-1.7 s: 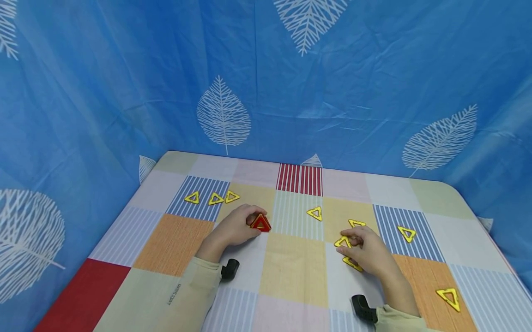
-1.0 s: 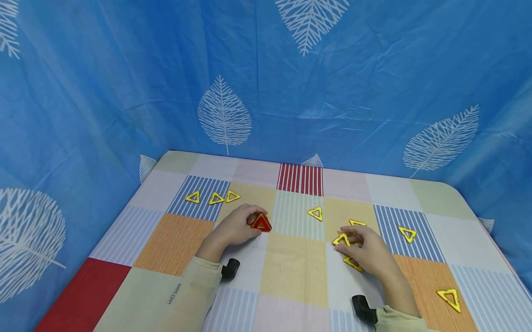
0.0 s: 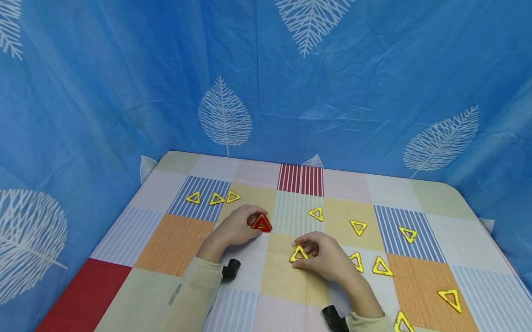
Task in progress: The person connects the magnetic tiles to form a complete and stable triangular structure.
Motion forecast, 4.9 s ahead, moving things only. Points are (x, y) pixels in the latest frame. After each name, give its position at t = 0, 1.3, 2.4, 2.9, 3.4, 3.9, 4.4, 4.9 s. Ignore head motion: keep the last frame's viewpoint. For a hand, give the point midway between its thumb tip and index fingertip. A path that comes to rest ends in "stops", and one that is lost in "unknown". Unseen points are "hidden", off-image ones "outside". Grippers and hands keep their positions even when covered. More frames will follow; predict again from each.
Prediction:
left hand: (266, 224) (266, 224) (266, 224) (266, 224) (267, 223) (276, 216) (295, 243) (295, 255)
right hand: (296, 255) (292, 259) (323, 250) (340, 251) (347, 261) (353, 264) stops

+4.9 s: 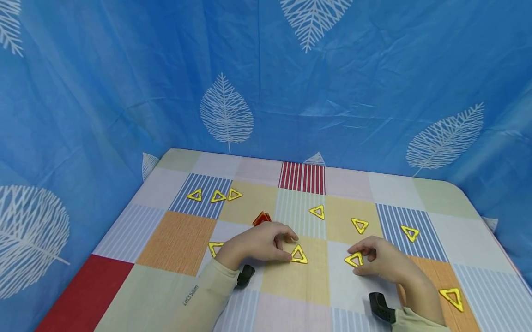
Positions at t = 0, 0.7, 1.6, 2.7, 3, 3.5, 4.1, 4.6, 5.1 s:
yellow and red triangular magnetic tile: (355, 259) (353, 258) (353, 247) (339, 246) (335, 246) (325, 249) (314, 252) (308, 252) (305, 253)
right hand: (353, 265) (350, 263) (345, 248) (337, 248) (333, 248) (323, 252) (313, 255) (306, 256) (302, 257)

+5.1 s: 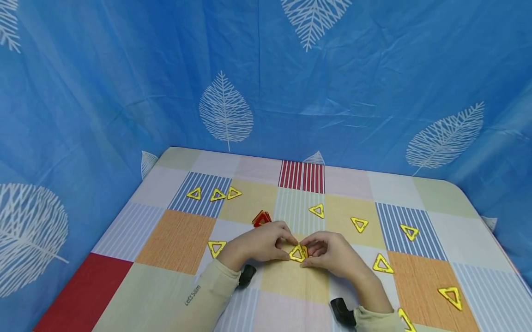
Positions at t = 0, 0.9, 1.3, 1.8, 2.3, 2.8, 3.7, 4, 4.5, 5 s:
yellow and red triangular magnetic tile: (216, 248) (216, 248) (216, 248) (216, 248) (217, 247) (218, 242) (228, 244) (230, 242) (247, 242) (274, 240)
left hand: (296, 253) (260, 227) (232, 233) (214, 243) (216, 247) (216, 244) (231, 244) (233, 243) (252, 243) (279, 240)

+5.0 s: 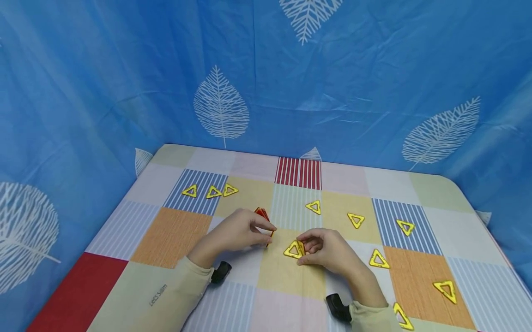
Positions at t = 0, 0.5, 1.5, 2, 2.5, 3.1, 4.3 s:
yellow and red triangular magnetic tile: (270, 237) (285, 240) (290, 244) (291, 244) (290, 245) (289, 245) (285, 249)
left hand: (276, 238) (291, 240) (295, 247) (295, 248) (295, 249) (294, 248) (288, 253)

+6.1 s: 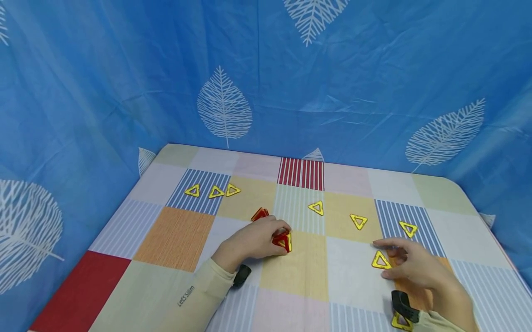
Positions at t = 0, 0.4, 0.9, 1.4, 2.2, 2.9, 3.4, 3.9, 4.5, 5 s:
yellow and red triangular magnetic tile: (381, 262) (381, 263) (381, 263) (380, 262) (383, 254) (372, 245) (364, 242) (354, 247) (349, 250) (345, 247)
right hand: (380, 260) (379, 264) (380, 264) (380, 264) (376, 257) (366, 243) (361, 245) (351, 252) (347, 250) (342, 251)

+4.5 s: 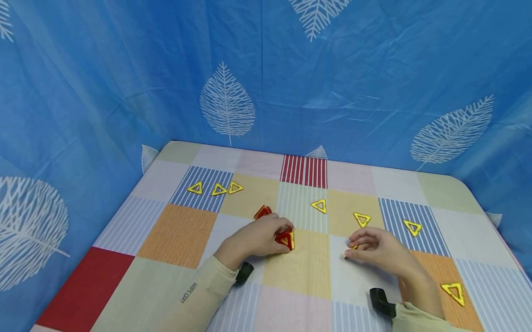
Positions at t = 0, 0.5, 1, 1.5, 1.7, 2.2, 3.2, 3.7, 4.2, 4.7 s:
yellow and red triangular magnetic tile: (352, 249) (349, 246) (341, 244) (321, 242) (315, 242) (306, 242) (299, 241) (298, 240) (297, 236) (295, 234)
right hand: (350, 249) (345, 249) (339, 246) (319, 245) (313, 245) (304, 246) (298, 245) (299, 244) (299, 241) (310, 237)

